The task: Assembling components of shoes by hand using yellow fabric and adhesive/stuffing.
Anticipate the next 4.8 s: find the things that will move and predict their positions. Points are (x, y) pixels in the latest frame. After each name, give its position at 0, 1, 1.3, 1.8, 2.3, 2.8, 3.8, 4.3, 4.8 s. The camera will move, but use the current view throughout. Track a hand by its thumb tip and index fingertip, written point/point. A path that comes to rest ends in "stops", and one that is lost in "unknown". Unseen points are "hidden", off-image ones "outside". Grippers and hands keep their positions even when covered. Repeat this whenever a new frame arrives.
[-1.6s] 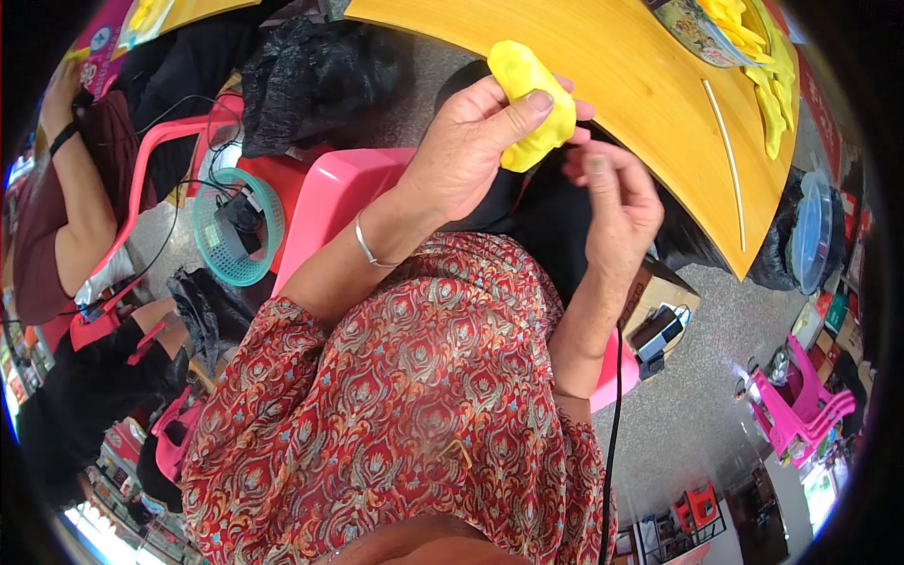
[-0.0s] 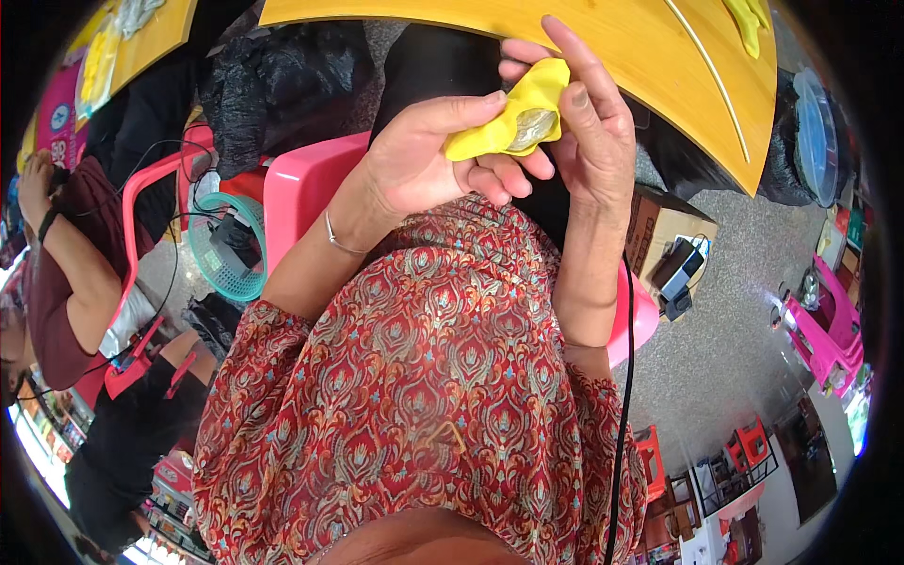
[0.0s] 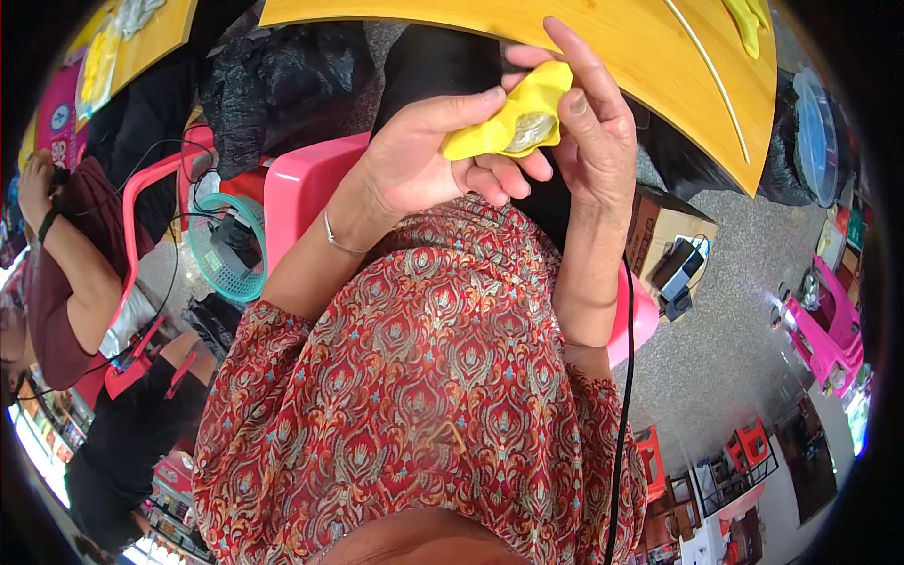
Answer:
stuffed yellow fabric piece: (520, 117) (509, 71) (494, 64) (490, 68) (500, 75) (499, 63) (504, 42) outside hidden
left hand: (475, 80)/(540, 126) (448, 59)/(472, 26) (473, 63)/(493, 29) (474, 62)/(506, 35) (494, 66)/(527, 44) (485, 42)/(513, 23) outside outside outside
right hand: (572, 86)/(544, 34) (533, 89)/(543, 56) (506, 93)/(536, 43) (492, 114)/(520, 84) (512, 102)/(535, 77) (530, 92)/(547, 60) (540, 74)/(540, 51) (652, 23)/(647, 4) unknown

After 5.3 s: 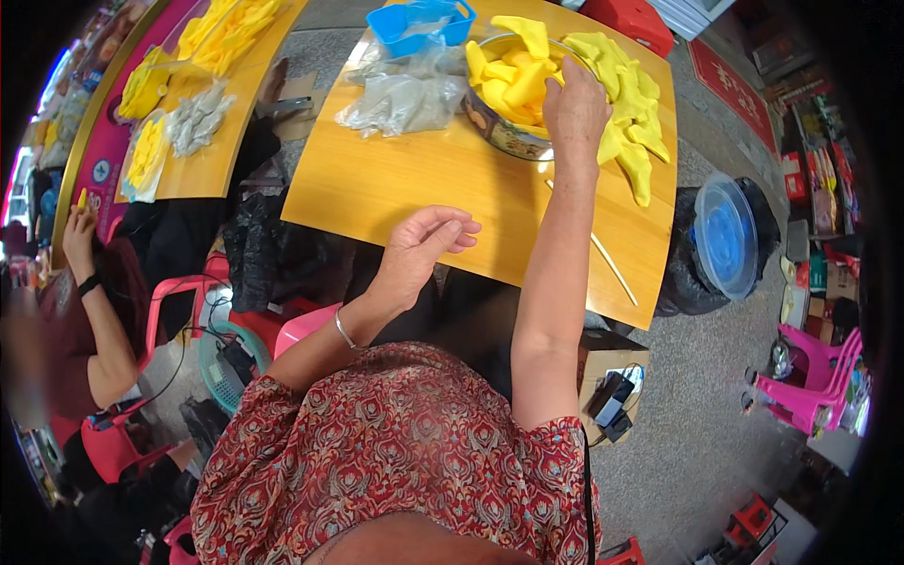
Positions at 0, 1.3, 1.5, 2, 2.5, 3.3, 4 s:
yellow fabric shell: (554, 85) (388, 253) (396, 256) (411, 243) (420, 246) (398, 221) (382, 216)
right hand: (553, 80)/(566, 63) (436, 268)/(425, 249) (414, 278)/(413, 254) (420, 263)/(422, 233) (433, 257)/(442, 223) (421, 245)/(423, 242) (431, 124)/(442, 125)

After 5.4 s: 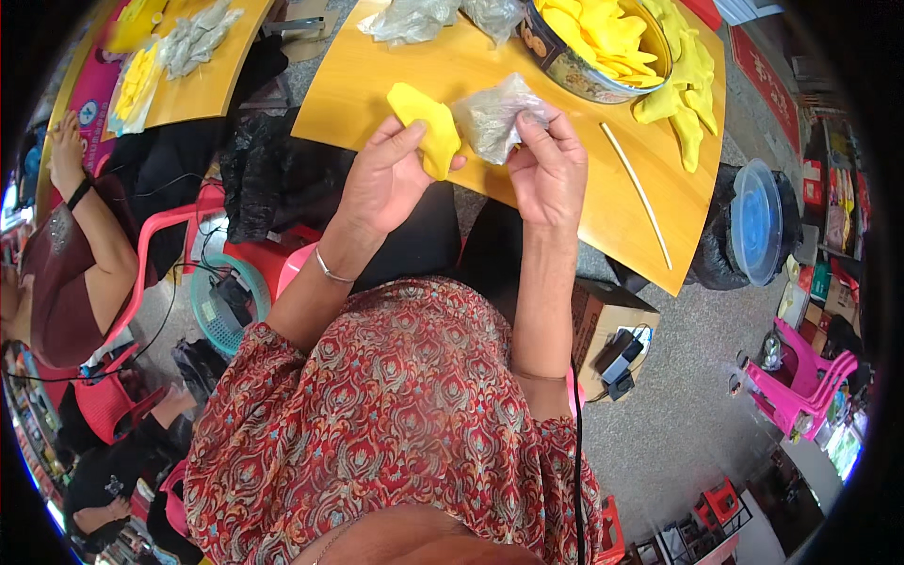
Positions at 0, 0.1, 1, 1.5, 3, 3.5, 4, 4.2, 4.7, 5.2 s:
yellow fabric shell: (428, 127) (431, 131) (436, 146) (409, 121) (484, 153) (492, 156) (485, 146) (487, 139) (489, 144) (492, 144)
clear pouch of grey stuffing: (499, 119) (502, 129) (494, 157) (561, 154) (528, 190) (527, 184) (529, 195) (500, 203) (517, 192) (508, 206)
left hand: (413, 124)/(434, 107) (420, 126)/(440, 108) (428, 145)/(437, 129) (397, 117)/(409, 105) (478, 171)/(480, 133) (491, 194)/(482, 177) (465, 160)/(472, 149) (462, 159)/(472, 149) (474, 171)/(476, 155) (475, 165)/(478, 158)
right hand: (526, 117)/(527, 101) (528, 127)/(529, 111) (475, 165)/(484, 138) (559, 151)/(570, 137) (499, 186)/(510, 170) (503, 177)/(520, 155) (507, 195)/(521, 169) (482, 199)/(488, 178) (500, 187)/(514, 169) (487, 205)/(495, 181)

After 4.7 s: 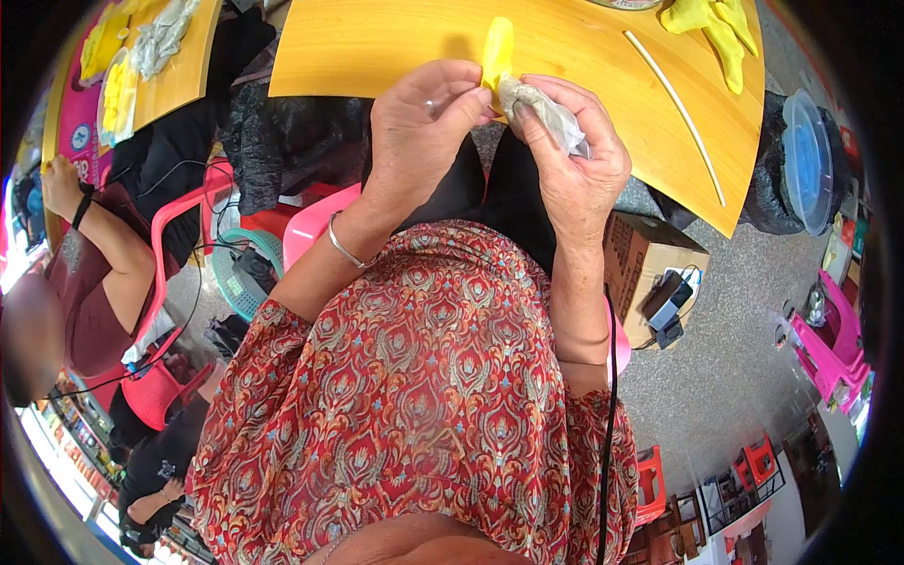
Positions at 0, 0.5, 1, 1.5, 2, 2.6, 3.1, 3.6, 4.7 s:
yellow fabric shell: (497, 59) (500, 58) (506, 63) (527, 75) (532, 71) (521, 64) (529, 87) (546, 101) (497, 103)
clear pouch of grey stuffing: (542, 116) (532, 134) (548, 117) (552, 124) (564, 124) (559, 147) (568, 136) (551, 169) hidden
left hand: (484, 95)/(485, 76) (483, 87)/(485, 78) (498, 106)/(491, 97) (504, 105)/(496, 102) (527, 117)/(523, 118) (524, 120)/(521, 118) (529, 142)/(527, 137) (542, 143)/(543, 121) (516, 110)/(538, 88)
right hand: (520, 111)/(534, 87) (505, 134)/(510, 104) (531, 115)/(545, 91) (536, 123)/(553, 88) (540, 114)/(565, 89) (581, 151)/(554, 105) (545, 121)/(561, 91) (557, 120)/(557, 106) (496, 143)/(513, 100)

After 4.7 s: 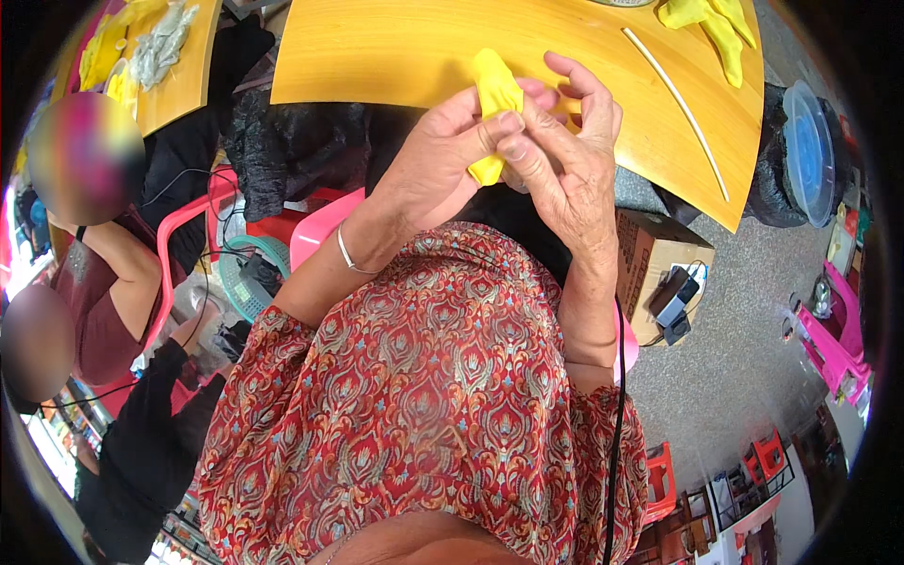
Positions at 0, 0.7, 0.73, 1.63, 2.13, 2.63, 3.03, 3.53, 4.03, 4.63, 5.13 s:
yellow fabric shell: (496, 107) (500, 90) (494, 87) (506, 103) (513, 115) (503, 100) (524, 117) (505, 110) (492, 148) (478, 119) (465, 95)
clear pouch of grey stuffing: hidden (528, 131) (521, 130) (536, 143) (529, 160) (522, 152) (533, 166) (513, 146) (514, 171) (532, 114) (521, 125)
left hand: (514, 114)/(536, 91) (495, 84)/(530, 75) (504, 89)/(532, 77) (517, 89)/(556, 91) (516, 103)/(542, 103) (512, 91)/(542, 86) (525, 119)/(557, 119) (493, 83)/(560, 105) (483, 91)/(557, 128) (498, 120)/(516, 105) (484, 91)/(510, 89)
right hand: (496, 147)/(512, 104) (480, 154)/(504, 96) (480, 151)/(506, 94) (482, 161)/(516, 93) (522, 156)/(515, 106) (503, 173)/(509, 116) (525, 175)/(530, 124) (487, 190)/(510, 117) (509, 195)/(531, 116) (541, 123)/(557, 83) (515, 131)/(524, 98)

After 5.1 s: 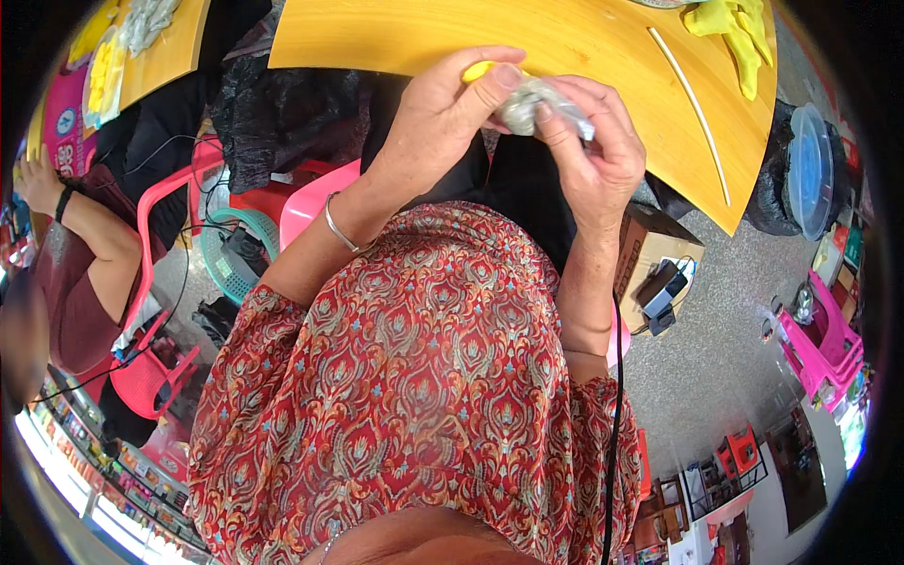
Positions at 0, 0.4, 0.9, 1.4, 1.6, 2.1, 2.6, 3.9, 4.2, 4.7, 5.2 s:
yellow fabric shell: (484, 72) (490, 56) (513, 83) (542, 92) (549, 101) (550, 98) (531, 78) (542, 60) (535, 60) (526, 44) (544, 70)
clear pouch of grey stuffing: (540, 109) (530, 103) (551, 114) (578, 111) (582, 112) (588, 111) (584, 109) (577, 108) (573, 103) (556, 109) (578, 125)
left hand: (508, 71)/(530, 71) (497, 50)/(512, 55) (485, 45)/(500, 40) (526, 93)/(539, 71) (532, 90)/(539, 75) (533, 107)/(535, 89) (528, 98)/(527, 93) (530, 94)/(528, 77) (526, 92)/(522, 83) (523, 87)/(517, 73) (532, 119)/(533, 104)
right hand: (533, 114)/(546, 83) (516, 125)/(550, 57) (536, 120)/(546, 92) (569, 118)/(581, 90) (574, 119)/(589, 87) (586, 118)/(601, 86) (578, 119)/(599, 86) (570, 126)/(591, 98) (569, 117)/(592, 81) (540, 131)/(547, 85) (557, 108)/(580, 84)

